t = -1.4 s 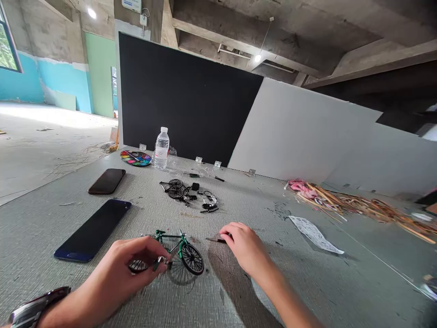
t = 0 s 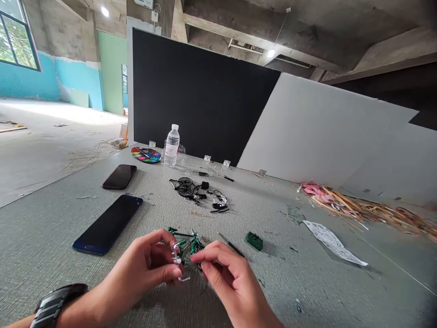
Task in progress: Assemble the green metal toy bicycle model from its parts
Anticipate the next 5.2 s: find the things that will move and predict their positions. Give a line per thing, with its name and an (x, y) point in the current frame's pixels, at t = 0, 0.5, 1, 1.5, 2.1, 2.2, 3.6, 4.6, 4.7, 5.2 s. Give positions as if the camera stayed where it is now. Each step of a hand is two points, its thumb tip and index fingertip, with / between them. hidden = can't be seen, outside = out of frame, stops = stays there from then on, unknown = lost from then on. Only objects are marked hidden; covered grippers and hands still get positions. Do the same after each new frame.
silver toy handlebar: (178, 261) (178, 260) (177, 259) (172, 265) (173, 265) (173, 266) (171, 268) (174, 265) (174, 265) (216, 235)
small green handlebar grip: hidden hidden hidden (193, 268) (190, 274) (189, 279) (190, 268) (191, 265) (195, 262) (215, 252)
left hand: (184, 269)/(175, 257) (186, 267)/(174, 258) (185, 267)/(174, 257) (186, 283)/(175, 263) (186, 282)/(175, 265) (186, 283)/(177, 265) (187, 275)/(179, 268) (188, 271)/(183, 266) (189, 270)/(185, 266) (177, 248)/(174, 250)
right hand: (201, 261)/(189, 264) (199, 265)/(185, 269) (199, 271)/(194, 273) (193, 267)/(190, 267) (197, 268)/(187, 273) (203, 271)/(187, 277) (185, 274)/(188, 262) (192, 269)/(187, 263) (188, 272)/(183, 260) (217, 242)/(213, 240)

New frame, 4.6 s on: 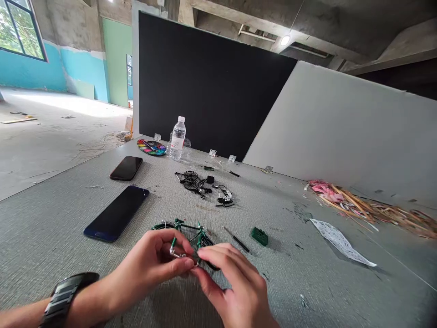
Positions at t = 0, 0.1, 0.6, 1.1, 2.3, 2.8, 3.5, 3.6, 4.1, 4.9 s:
green toy bicycle: (188, 236) (188, 236) (188, 236) (194, 245) (199, 259) (198, 262) (198, 263) (198, 263) (197, 261) (199, 256)
silver toy handlebar: (183, 257) (183, 257) (225, 230) (222, 231) (221, 234) (216, 239) (216, 240) (216, 240) (217, 242) (220, 239)
small green handlebar grip: (200, 258) (205, 256) (224, 247) (225, 248) hidden hidden hidden hidden hidden hidden
left hand: (197, 264)/(191, 258) (198, 263)/(193, 258) (186, 241)/(182, 243) (179, 242)/(181, 220) (175, 260)/(195, 228) (173, 263)/(198, 235) (174, 264)/(197, 236) (174, 263)/(197, 235) (176, 263)/(195, 228) (179, 268)/(187, 237)
right hand: (201, 262)/(197, 256) (198, 265)/(193, 253) (227, 236)/(222, 234) (224, 234)/(217, 227) (225, 241)/(218, 227) (216, 246)/(214, 232) (214, 246)/(212, 233) (214, 246)/(211, 235) (210, 263)/(213, 238) (218, 250)/(216, 237)

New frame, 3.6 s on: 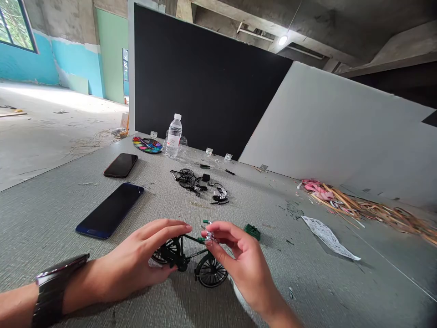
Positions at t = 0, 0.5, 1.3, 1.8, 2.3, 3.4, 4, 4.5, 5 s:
green toy bicycle: (188, 256) (187, 254) (190, 250) (190, 250) (190, 252) (188, 239) (187, 231) (191, 238) (188, 237)
silver toy handlebar: (208, 235) (210, 237) (213, 234) (215, 236) (215, 239) (207, 219) (192, 211) (193, 213) (201, 207)
left hand: (167, 258)/(190, 230) (170, 258)/(188, 224) (173, 262)/(181, 233) (174, 262)/(181, 234) (174, 264)/(182, 236) (175, 251)/(179, 223) (175, 236)/(175, 217) (173, 237)/(173, 217) (178, 237)/(176, 223)
right hand: (207, 241)/(204, 231) (202, 257)/(205, 233) (211, 244)/(209, 232) (210, 246)/(209, 235) (208, 249)/(212, 242) (214, 235)/(209, 221) (215, 239)/(210, 224) (221, 236)/(213, 228) (195, 256)/(185, 251)

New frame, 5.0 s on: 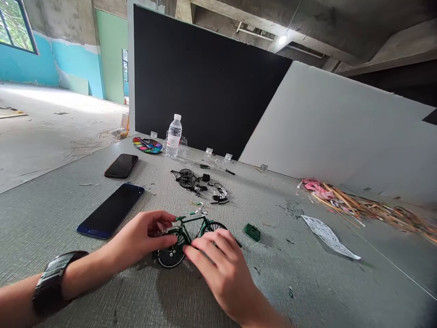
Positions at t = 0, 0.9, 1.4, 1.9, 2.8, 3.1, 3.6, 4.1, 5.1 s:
green toy bicycle: (188, 237) (185, 248) (185, 256) (187, 256) (186, 258) (187, 261) (183, 257) (186, 260) (176, 248)
silver toy handlebar: (201, 207) (206, 213) (198, 212) (207, 216) (198, 213) (213, 235) (204, 219) (199, 217) (191, 209)
small green handlebar grip: hidden (215, 222) (211, 223) (218, 228) (211, 223) (220, 251) (209, 231) (209, 229) hidden
left hand: (179, 236)/(176, 223) (178, 240)/(190, 237) (175, 247)/(181, 257) (177, 247)/(183, 254) (178, 246)/(183, 253) (180, 253)/(188, 256) (175, 246)/(181, 253) (177, 250)/(185, 254) (174, 231)/(184, 238)
right hand: (196, 256)/(186, 250) (203, 238)/(202, 246) (200, 240)/(198, 247) (202, 240)/(197, 245) (200, 241)/(197, 252) (197, 245)/(194, 253) (198, 240)/(195, 250) (198, 240)/(196, 251) (194, 253)/(193, 255)

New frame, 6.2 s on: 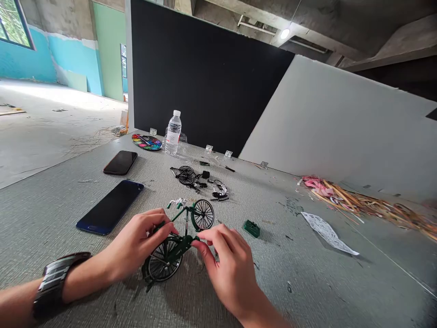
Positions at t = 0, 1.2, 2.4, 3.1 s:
green toy bicycle: (179, 240) (184, 246) (179, 230) (180, 233)
silver toy handlebar: (178, 202) (183, 210) (167, 192) (169, 195)
left hand: (175, 222)/(173, 238) (179, 232)/(176, 253) (171, 215)/(174, 231) (170, 217)/(175, 233)
right hand: (198, 239)/(197, 241) (182, 258)/(191, 267) (173, 269)/(193, 245) (170, 279)/(190, 240)

